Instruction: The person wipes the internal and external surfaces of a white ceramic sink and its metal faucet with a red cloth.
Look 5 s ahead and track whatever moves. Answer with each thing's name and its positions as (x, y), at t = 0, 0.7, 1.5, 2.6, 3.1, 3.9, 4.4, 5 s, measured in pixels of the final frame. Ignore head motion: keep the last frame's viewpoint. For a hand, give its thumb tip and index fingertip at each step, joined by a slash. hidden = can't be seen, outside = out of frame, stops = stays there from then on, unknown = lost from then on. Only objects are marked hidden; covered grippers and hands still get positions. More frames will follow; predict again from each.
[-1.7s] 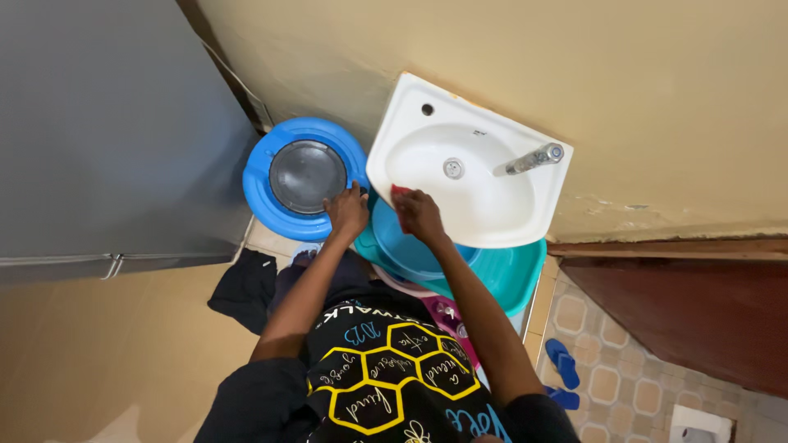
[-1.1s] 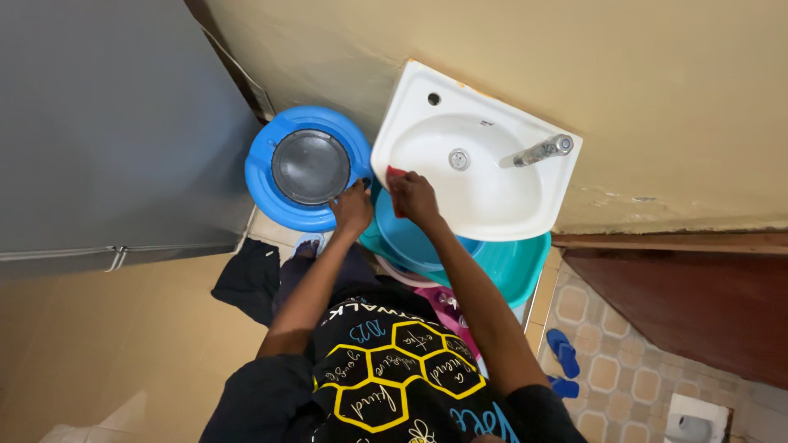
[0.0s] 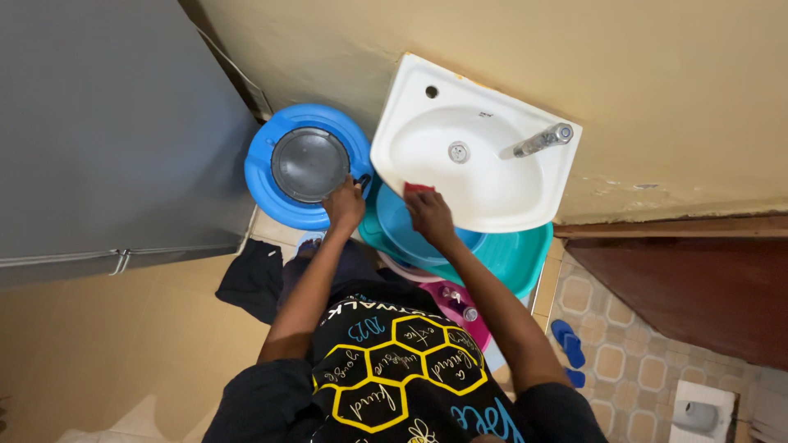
red cloth: (416, 190) (418, 194) (421, 201) (458, 218) (538, 211) (501, 214) (493, 218) (513, 212)
left hand: (359, 186)/(350, 177) (379, 182)/(360, 157) (394, 196)/(364, 153) (387, 196)/(369, 176) stops
right hand: (409, 207)/(408, 195) (409, 209)/(409, 201) (415, 213)/(415, 206) (452, 225)/(451, 223) (528, 211)/(531, 204) (496, 214)/(497, 213) (485, 222)/(487, 221) (506, 214)/(507, 209)

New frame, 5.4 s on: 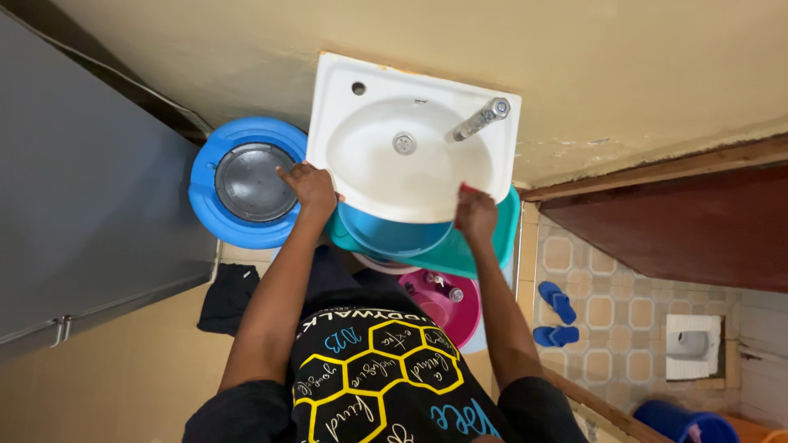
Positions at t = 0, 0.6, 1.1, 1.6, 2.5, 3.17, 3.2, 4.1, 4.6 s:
red cloth: (468, 190) (489, 200) (492, 198) (497, 187) (496, 176) (498, 170) (498, 166) (494, 195) (480, 210)
right hand: (461, 188)/(462, 194) (489, 197)/(491, 195) (491, 191)/(490, 193) (494, 180)/(490, 179) (494, 170)/(490, 170) (494, 159)/(493, 158) (494, 156)/(493, 154) (491, 187)/(492, 187) (480, 202)/(481, 201)

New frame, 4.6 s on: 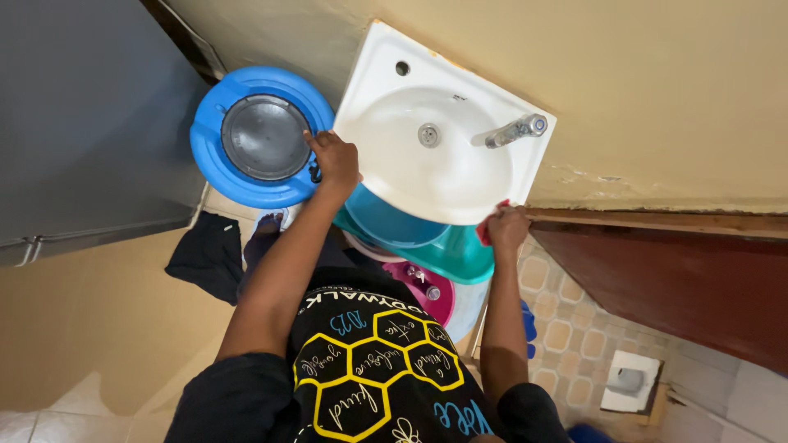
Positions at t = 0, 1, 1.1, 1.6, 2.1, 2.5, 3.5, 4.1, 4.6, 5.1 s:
red cloth: (492, 217) (492, 220) (474, 229) (469, 219) (433, 216) (480, 208) (486, 214) (485, 213) (460, 226) (485, 224)
right hand: (494, 209)/(495, 208) (502, 197)/(509, 203) (477, 208)/(486, 209) (471, 205)/(473, 199) (434, 199)/(433, 198) (479, 192)/(479, 193) (490, 202)/(490, 198) (482, 209)/(480, 207) (467, 218)/(464, 212) (491, 205)/(494, 209)

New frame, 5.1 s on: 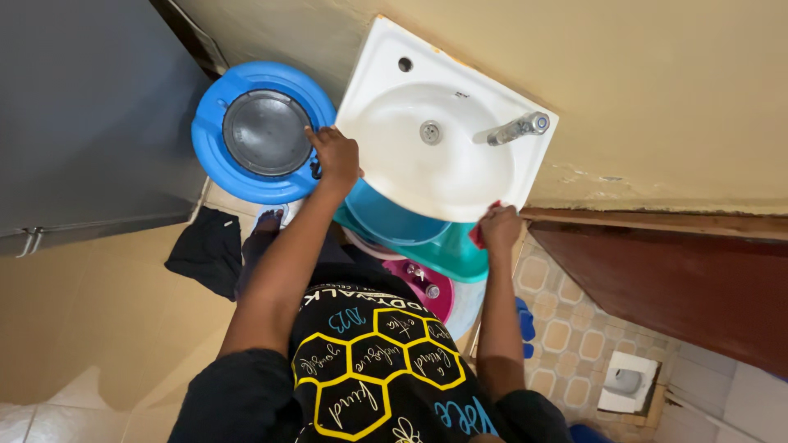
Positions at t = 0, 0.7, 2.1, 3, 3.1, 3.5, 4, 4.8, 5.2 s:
red cloth: (484, 224) (471, 228) (447, 208) (439, 212) (430, 210) (406, 198) (389, 173) (395, 187) (434, 202)
right hand: (490, 205)/(493, 210) (482, 207)/(488, 212) (447, 211)/(445, 209) (436, 205)/(437, 203) (429, 202)/(427, 200) (407, 196)/(407, 197) (394, 182)/(390, 181) (399, 190)/(395, 184) (435, 205)/(431, 201)

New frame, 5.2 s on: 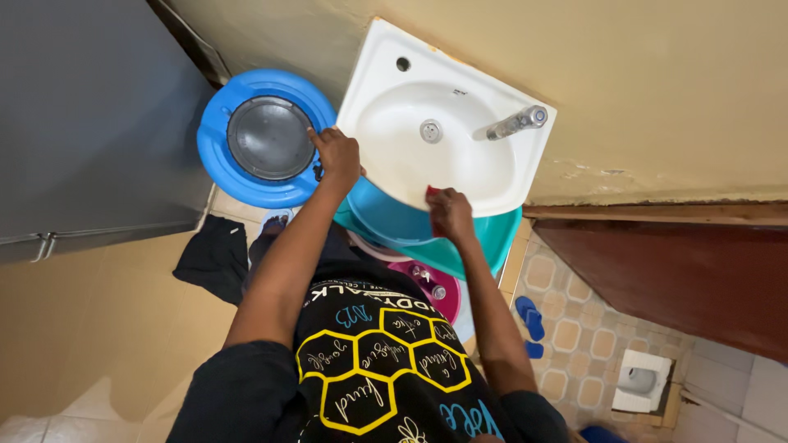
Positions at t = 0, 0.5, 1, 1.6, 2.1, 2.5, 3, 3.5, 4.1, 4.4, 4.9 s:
red cloth: (433, 201) (396, 178) (458, 199) (382, 180) (376, 172) (360, 104) (351, 121) (347, 123) (362, 77) (354, 96) (363, 99)
left hand: (359, 173)/(341, 152) (359, 173)/(340, 151) (363, 174)/(341, 152) (361, 167)/(335, 130) (343, 165)/(330, 157) (339, 166)/(330, 158) (343, 160)/(333, 153) (340, 158)/(331, 155) (339, 160)/(330, 152) (339, 160)/(331, 155) (331, 169)/(325, 168)
right hand: (435, 204)/(431, 200) (386, 210)/(390, 181) (450, 216)/(448, 203) (389, 186)/(379, 177) (383, 178)/(372, 174) (360, 114)/(351, 100) (350, 125)/(343, 118) (344, 132)/(332, 106) (351, 98)/(358, 91) (343, 128)/(349, 114) (349, 125)/(355, 113)

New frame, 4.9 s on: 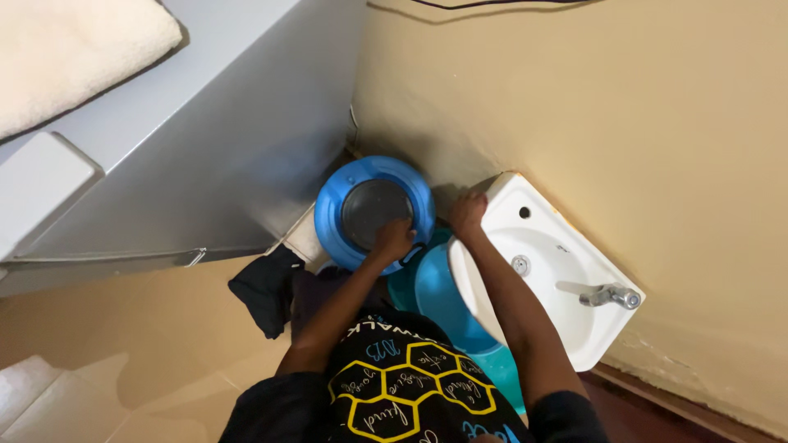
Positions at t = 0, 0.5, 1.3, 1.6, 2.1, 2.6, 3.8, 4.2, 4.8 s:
red cloth: (474, 193) (502, 174) (486, 182) (524, 195) (545, 220) (501, 189) (518, 189) (558, 223) (498, 205)
left hand: (414, 232)/(408, 228) (416, 236)/(411, 227) (431, 247)/(431, 225) (433, 264)/(435, 226) (424, 264)/(429, 224) (421, 262)/(422, 236) (417, 256)/(421, 212) (421, 258)/(425, 210) (420, 252)/(423, 206)
right hand: (454, 207)/(461, 200) (482, 187)/(494, 178) (469, 192)/(479, 169) (521, 187)/(530, 174) (552, 216)/(553, 212) (490, 186)/(500, 169) (505, 189)/(520, 173) (563, 208)/(563, 208) (504, 195)/(504, 187)

